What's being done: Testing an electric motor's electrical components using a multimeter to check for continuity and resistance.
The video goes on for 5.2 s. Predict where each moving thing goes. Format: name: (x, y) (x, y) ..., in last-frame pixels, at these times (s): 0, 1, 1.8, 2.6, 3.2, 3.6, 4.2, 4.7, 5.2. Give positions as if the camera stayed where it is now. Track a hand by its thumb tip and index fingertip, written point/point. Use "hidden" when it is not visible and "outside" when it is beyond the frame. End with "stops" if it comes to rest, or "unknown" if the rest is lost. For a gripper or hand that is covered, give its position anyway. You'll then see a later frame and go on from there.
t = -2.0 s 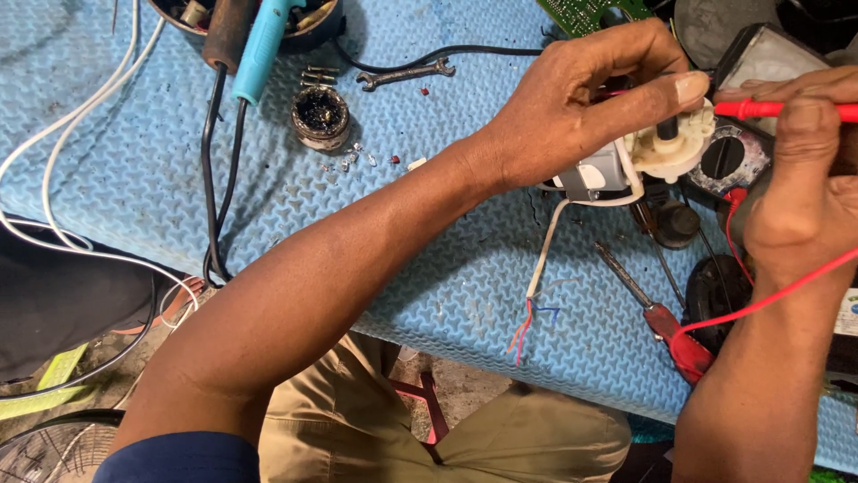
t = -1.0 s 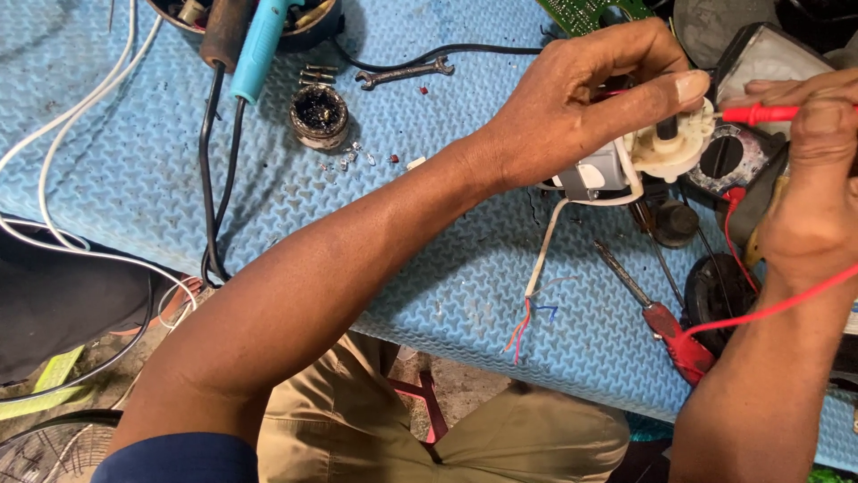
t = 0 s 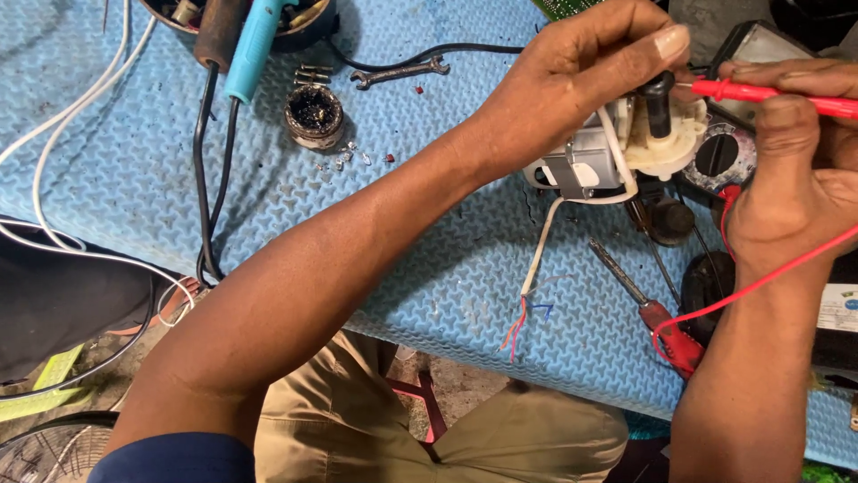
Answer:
electric fan motor with white gearbox: (617, 142) (618, 147) (615, 139) (632, 144) (664, 139) (665, 141) (691, 146) (703, 156) (701, 157)
red multimeter test probe: (772, 95) (776, 102) hidden (828, 119) (856, 138) (856, 141) outside (850, 130) (857, 126)
left hand: (678, 44)/(675, 75) (665, 49)/(677, 62) (658, 42)/(672, 56) (679, 38)/(687, 60) (695, 40)/(705, 60) (696, 44)/(704, 64) (712, 49)/(710, 68) (732, 55)/(708, 82) (729, 57)/(704, 84)
right hand: (789, 89)/(786, 90) (812, 85)/(777, 96) (570, 467)/outside (837, 112)/(824, 94) (823, 131)/(817, 117) (821, 133)/(810, 118) (844, 115)/(800, 109) (836, 119)/(787, 123) (845, 115)/(779, 134)

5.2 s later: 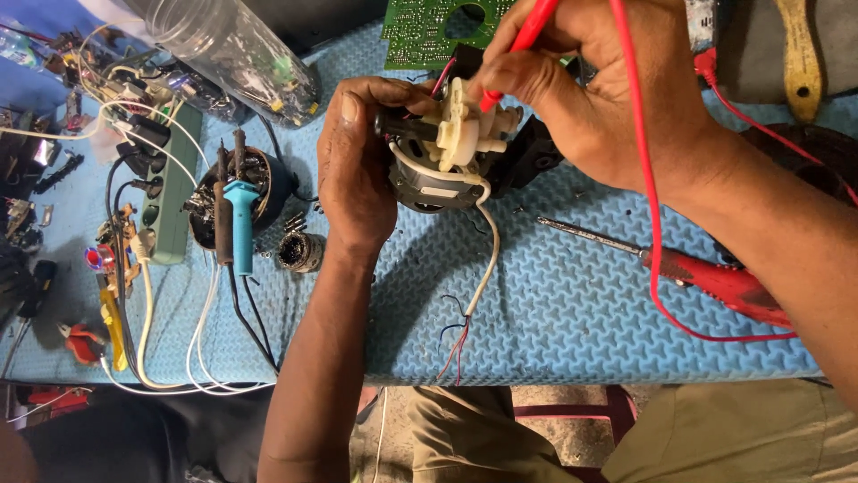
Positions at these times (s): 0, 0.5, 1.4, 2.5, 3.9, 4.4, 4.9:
red multimeter test probe: (528, 34) (536, 42) (540, 54) (535, 50) (505, 67) stops
left hand: (349, 104)/(405, 99) (352, 105)/(405, 101) (356, 109)/(405, 103) (359, 112)/(408, 104) stops
right hand: (478, 54)/(485, 86) (480, 65)/(496, 73) (478, 70)/(484, 90) (482, 68)/(501, 81) (501, 44)/(497, 70) (499, 49)/(505, 62) (500, 47)/(497, 69)

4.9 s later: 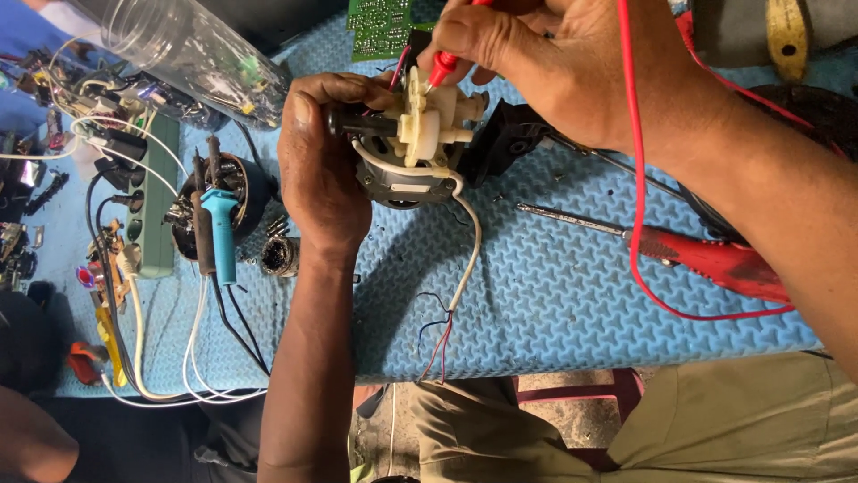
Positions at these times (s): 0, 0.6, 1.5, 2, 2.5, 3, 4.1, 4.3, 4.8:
right hand: (442, 25)/(445, 50) (441, 39)/(456, 46) (446, 29)/(452, 46) (443, 35)/(454, 52) (443, 39)/(450, 55) (444, 34)/(443, 61) (441, 46)/(454, 56) stops

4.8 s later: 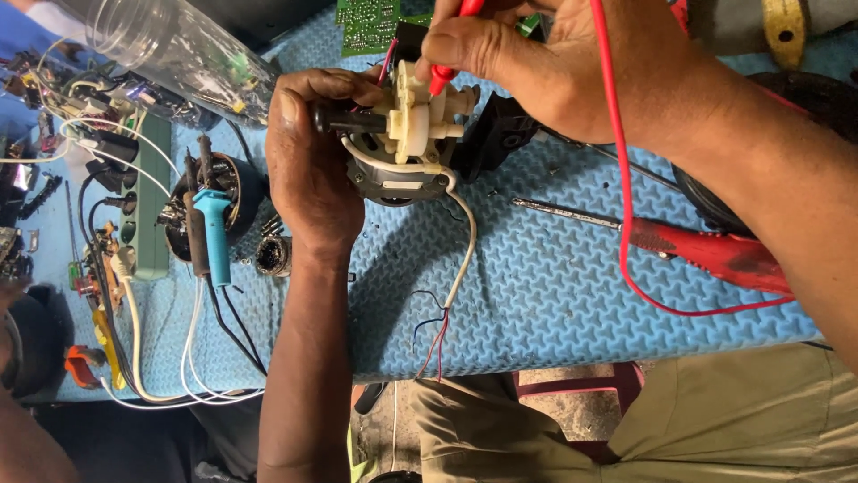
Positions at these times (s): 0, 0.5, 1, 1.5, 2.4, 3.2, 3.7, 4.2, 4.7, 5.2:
electric fan motor with white gearbox: (406, 136) (399, 149) (378, 153) (350, 162) (361, 161) stops
red multimeter test probe: (452, 51) (443, 44) (435, 37) (492, 29) (489, 24) (480, 22) (477, 25) (476, 35) (473, 30) (469, 37)
left hand: (290, 108)/(348, 94) (314, 92)/(336, 58) (319, 99)/(338, 71) (294, 103)/(286, 72) (309, 106)/(311, 71) (307, 103)/(319, 70) stops

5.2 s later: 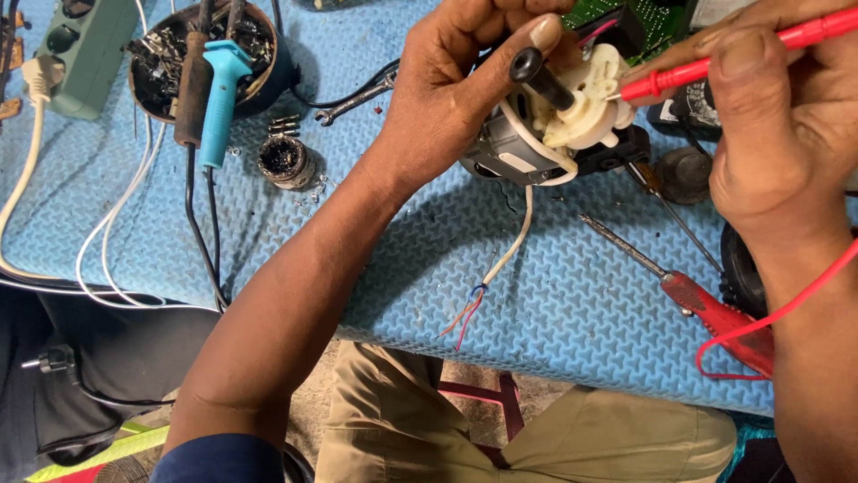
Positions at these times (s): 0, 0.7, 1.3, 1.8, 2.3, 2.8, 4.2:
electric fan motor with white gearbox: (550, 119) (547, 121) (543, 118) (531, 121) (534, 124) (552, 119) (537, 90)
red multimeter test probe: (737, 62) (729, 69) (729, 37) (637, 60) (646, 83) (665, 81) (641, 56)
left hand: (544, 36)/(568, 10) (543, 31)/(568, 13) (540, 27)/(561, 6) outside outside/(520, 1) (530, 12)/(552, 78) outside/(483, 39)
right hand: (730, 35)/(708, 42) (728, 53)/(720, 45) (696, 29)/outside (554, 173)/(599, 12) (552, 159)/(579, 42) (564, 140)/(597, 41) (571, 137)/(596, 21)

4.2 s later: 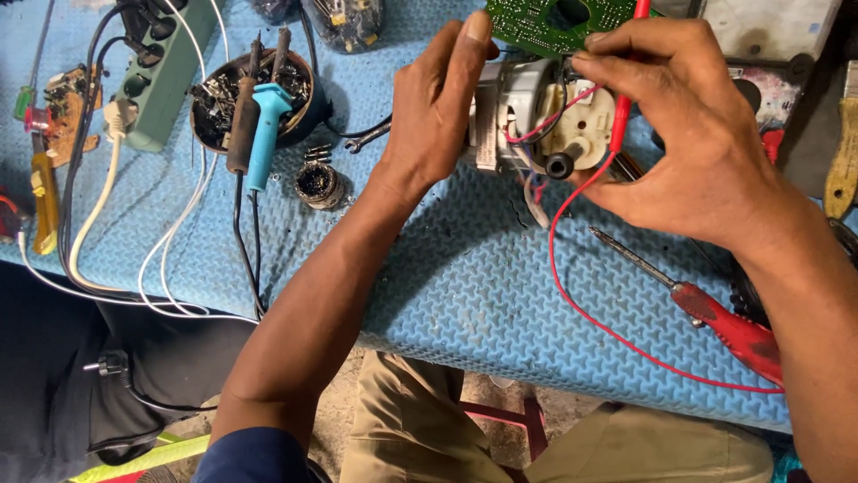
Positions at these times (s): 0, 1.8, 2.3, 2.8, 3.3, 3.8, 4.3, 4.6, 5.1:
electric fan motor with white gearbox: (536, 115) (531, 151) (556, 153) (551, 150) (546, 145) stops
red multimeter test probe: (627, 83) (703, 103) (701, 95) (699, 86) (653, 84) (638, 104) (624, 122) (611, 122) (608, 129)
left hand: (475, 31)/(489, 73) (489, 50)/(457, 85) (567, 137)/(573, 95) (532, 156)/(572, 80) (539, 147)/(566, 75) (532, 148)/(562, 76) (534, 149)/(561, 84) (537, 152)/(561, 87) (540, 155)/(567, 87)
right hand: (571, 155)/(584, 56) (712, 97)/(708, 114) unknown

